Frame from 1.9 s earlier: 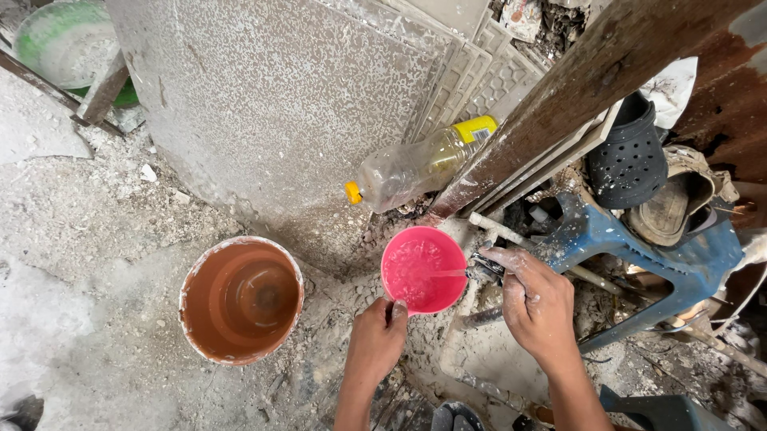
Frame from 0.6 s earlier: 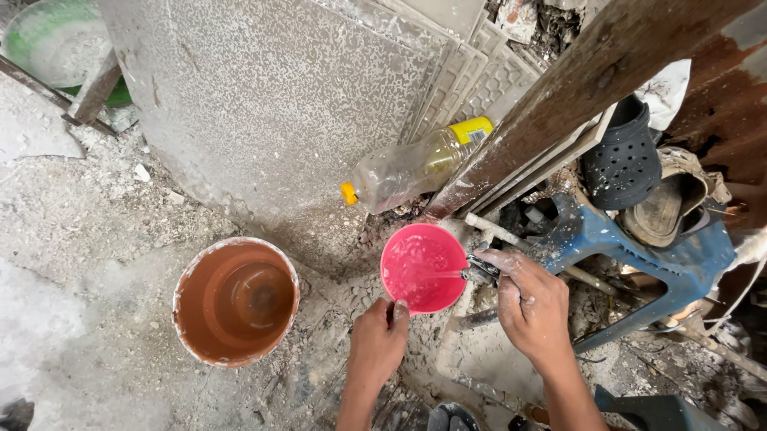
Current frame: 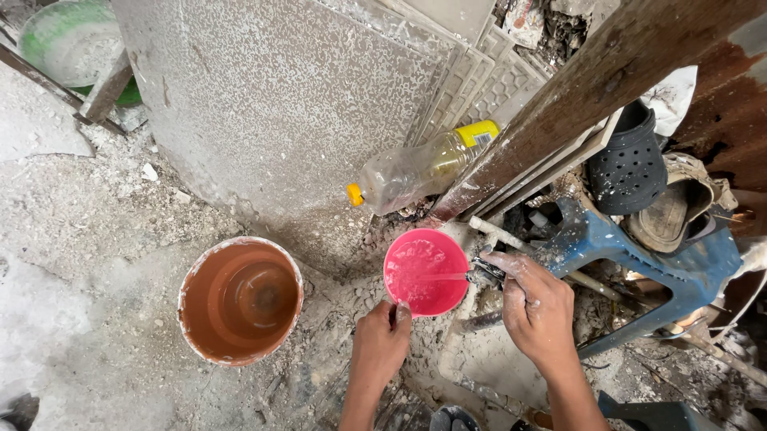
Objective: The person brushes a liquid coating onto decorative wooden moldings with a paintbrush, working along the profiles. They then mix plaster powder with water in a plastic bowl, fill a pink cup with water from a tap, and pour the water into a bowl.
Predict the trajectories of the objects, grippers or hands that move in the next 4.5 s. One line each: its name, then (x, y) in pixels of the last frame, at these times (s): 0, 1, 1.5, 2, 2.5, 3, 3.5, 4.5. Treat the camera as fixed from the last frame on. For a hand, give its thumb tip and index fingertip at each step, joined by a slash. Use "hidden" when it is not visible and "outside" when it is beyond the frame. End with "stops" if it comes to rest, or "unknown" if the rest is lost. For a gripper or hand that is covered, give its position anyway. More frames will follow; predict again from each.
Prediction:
left hand: (403, 308)/(402, 318) (403, 309)/(403, 318) (402, 307)/(401, 319) (412, 311)/(411, 326) (418, 317)/(413, 325) (417, 313)/(414, 324) (418, 305)/(412, 323) (417, 305)/(407, 324)

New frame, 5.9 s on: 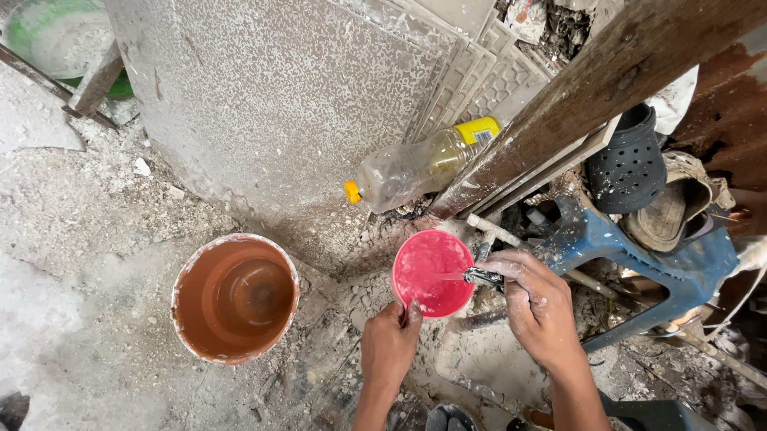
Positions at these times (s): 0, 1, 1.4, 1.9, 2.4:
pink plastic cup with handle: (434, 273) (438, 272) (432, 272) (307, 279) (167, 348)
metal tap lever: (489, 277) (505, 300) stops
left hand: (417, 314)/(413, 321) (420, 315)/(415, 320) (412, 306)/(404, 325) (300, 320)/(298, 343) (193, 380)/(191, 404)
right hand: (512, 281)/(486, 264) (517, 293)/(507, 308) (523, 290)/(503, 298) (369, 337)/(367, 343) (294, 308)/(289, 301)

